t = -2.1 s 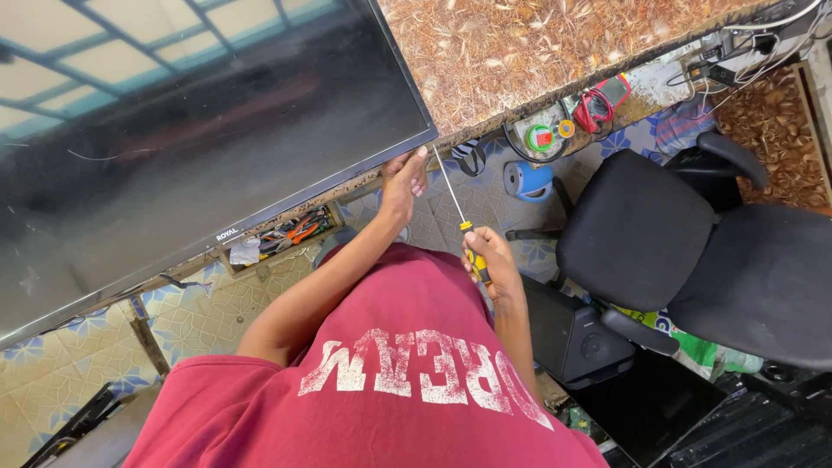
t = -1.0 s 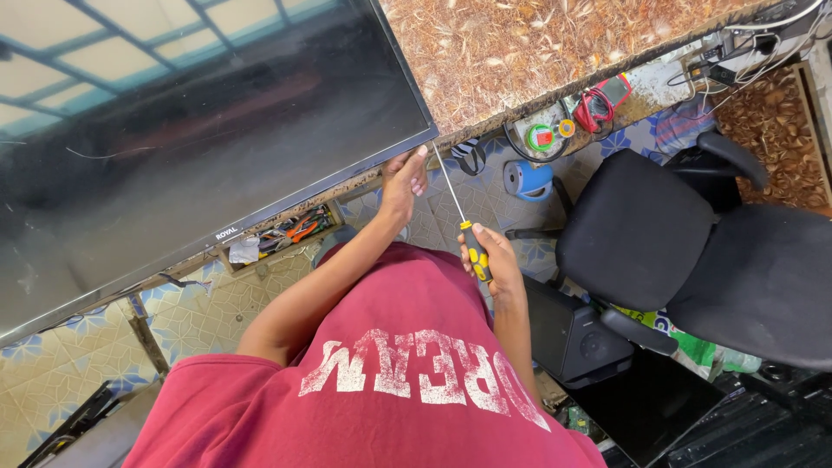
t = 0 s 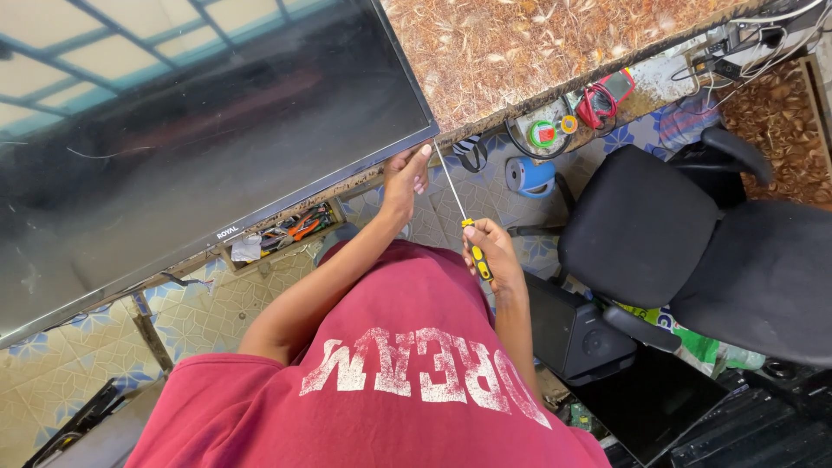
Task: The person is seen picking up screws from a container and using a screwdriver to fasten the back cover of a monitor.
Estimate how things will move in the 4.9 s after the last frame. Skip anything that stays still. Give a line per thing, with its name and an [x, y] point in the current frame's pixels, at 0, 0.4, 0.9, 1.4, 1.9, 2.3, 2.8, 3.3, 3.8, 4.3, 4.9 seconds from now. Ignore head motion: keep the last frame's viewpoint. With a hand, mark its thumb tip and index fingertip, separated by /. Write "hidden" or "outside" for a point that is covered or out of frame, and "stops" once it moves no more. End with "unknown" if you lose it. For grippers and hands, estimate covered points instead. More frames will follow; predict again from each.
yellow and black screwdriver: [467, 222] [468, 226] [493, 201] [463, 122] [456, 115] [456, 114] [455, 117] [458, 121] [471, 195] [458, 221] [458, 221]
left hand: [426, 149]/[430, 139] [429, 147]/[434, 137] [438, 153]/[443, 158] [420, 91]/[428, 91] [426, 120]/[424, 101] [422, 152]/[414, 106] [424, 130]/[428, 108] [429, 123]/[430, 119] [429, 125]/[419, 116] stops
right hand: [466, 229]/[467, 232] [466, 234]/[470, 237] [466, 209]/[467, 214] [439, 127]/[434, 128] [431, 123]/[437, 133] [430, 124]/[439, 136] [429, 127]/[436, 134] [433, 127]/[439, 138] [457, 207]/[454, 205] [450, 231]/[449, 223] [450, 230]/[452, 223]

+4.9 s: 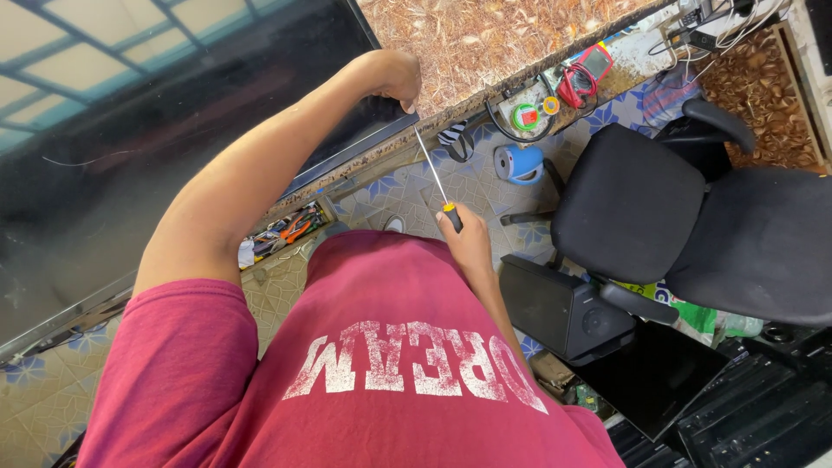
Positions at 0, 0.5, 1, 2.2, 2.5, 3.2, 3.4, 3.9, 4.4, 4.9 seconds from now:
left hand: [408, 111]/[400, 103] [408, 110]/[401, 103] [409, 108]/[406, 98] [409, 106]/[411, 104] [404, 98]/[425, 93] [434, 148]/[421, 151] [428, 143]/[425, 155] [421, 137]/[432, 145] [407, 116]/[408, 120] [420, 111]/[418, 114]
right hand: [441, 215]/[442, 209] [442, 213]/[460, 224] [438, 218]/[454, 218] [450, 214]/[436, 222] [439, 216]/[453, 212] [441, 212]/[460, 205] [442, 214]/[460, 201] [452, 205]/[433, 207] [442, 209]/[448, 204] [450, 205]/[459, 200]

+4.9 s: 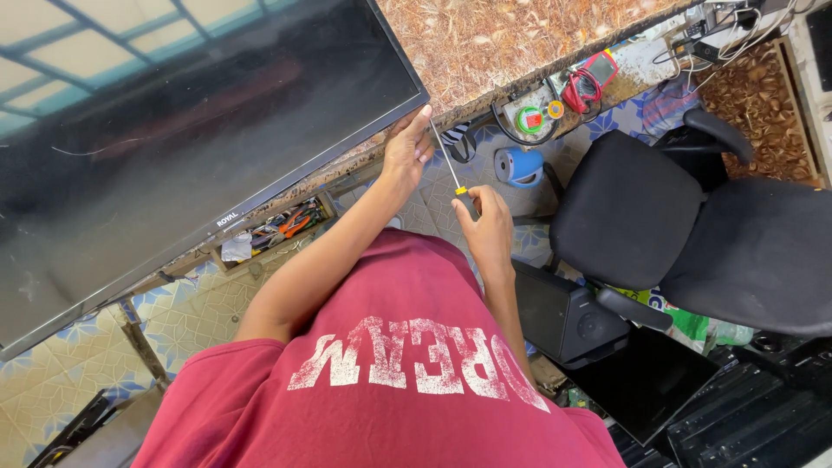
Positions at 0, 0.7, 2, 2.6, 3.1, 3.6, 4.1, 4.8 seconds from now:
yellow and black screwdriver: [460, 190] [484, 197] [470, 184] [470, 183] [470, 177] [481, 167] stops
left hand: [431, 108]/[428, 111] [431, 102]/[431, 109] [426, 108]/[409, 131] [426, 106]/[410, 127] [426, 108]/[413, 122] [428, 107]/[424, 105] [425, 104]/[424, 101] [426, 100]/[420, 107]
right hand: [458, 203]/[467, 199] [478, 212]/[491, 208] [470, 195]/[476, 187] [487, 195]/[481, 198] [481, 198]/[497, 184] [530, 201]/[515, 187] [523, 205]/[515, 188] [522, 201]/[520, 184]

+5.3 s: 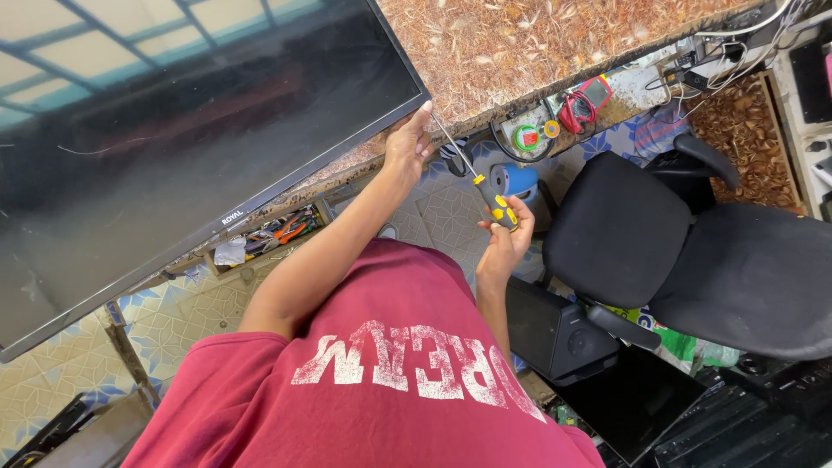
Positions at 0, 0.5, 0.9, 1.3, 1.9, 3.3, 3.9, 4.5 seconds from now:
yellow and black screwdriver: [478, 179] [474, 179] [472, 182] [477, 181] [481, 179] [337, 260] [16, 462] outside
black flat-screen monitor: [172, 121] [169, 118] [170, 120] [173, 122] [151, 130] [150, 119] stops
left hand: [432, 106]/[425, 117] [430, 102]/[416, 123] [426, 106]/[435, 105] [427, 112]/[437, 105] [435, 105]/[426, 121] [334, 244]/[347, 240] [104, 399]/[101, 370] outside
right hand: [494, 223]/[514, 201] [516, 217]/[508, 202] [511, 217]/[506, 203] [512, 220]/[511, 204] [510, 216]/[512, 204] [302, 197]/[289, 188] outside outside

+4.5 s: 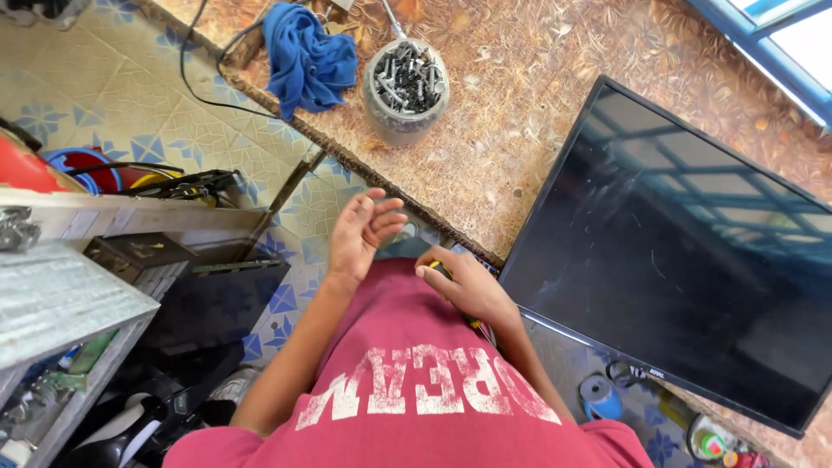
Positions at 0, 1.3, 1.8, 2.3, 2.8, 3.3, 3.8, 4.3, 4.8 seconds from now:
yellow and black screwdriver: [473, 320] [423, 242] [423, 231] [502, 206] [505, 212] [508, 218] [497, 186] [496, 176] [495, 175]
left hand: [368, 201]/[381, 191] [406, 57]/[418, 59] [387, 16]/[392, 12] [375, 39]/[381, 37] [373, 40]/[376, 34] [371, 31]/[380, 25] [348, 11]/outside [388, 25]/[405, 40] [395, 33]/[402, 49]
right hand: [417, 270]/[416, 271] [433, 190]/[423, 192] [436, 181]/[424, 186] [553, 187]/[548, 190] unknown

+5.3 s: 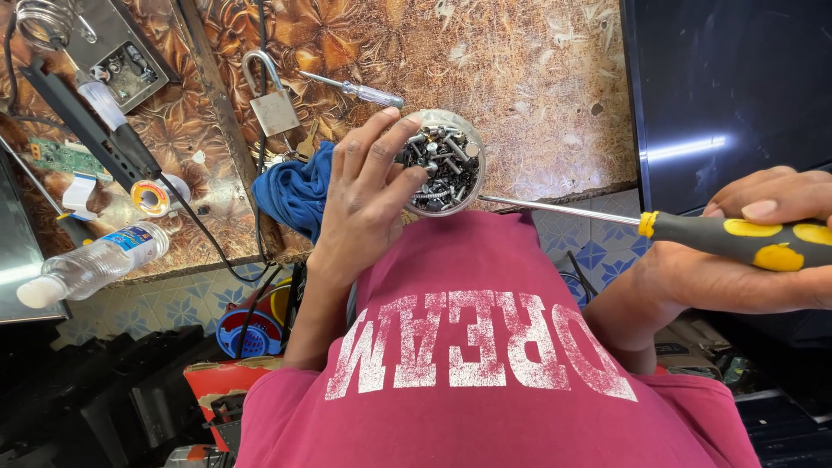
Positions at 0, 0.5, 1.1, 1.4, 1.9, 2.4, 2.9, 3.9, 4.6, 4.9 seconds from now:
yellow and black screwdriver: [647, 225] [647, 224] [655, 225] [660, 225] [658, 229] [619, 219] [607, 220] [600, 217] [652, 225] [659, 220]
small metal screw: hidden hidden hidden hidden hidden hidden hidden hidden [438, 175] [422, 194]
left hand: [395, 165]/[420, 177] [404, 167]/[425, 166] [413, 167]/[432, 173] [418, 175]/[458, 162] [442, 184]/[441, 183] [430, 172]/[431, 167] [430, 170]/[432, 167] [433, 169]/[438, 169] [436, 175]/[429, 175] [376, 183]/[376, 177]
right hand: outside/[763, 232] outside/[771, 233] outside/[807, 227] outside/[815, 226] outside/[817, 229] [808, 314]/[783, 227] [781, 309]/[768, 233] [767, 299]/[757, 229] outside/[806, 229] outside/[799, 218]

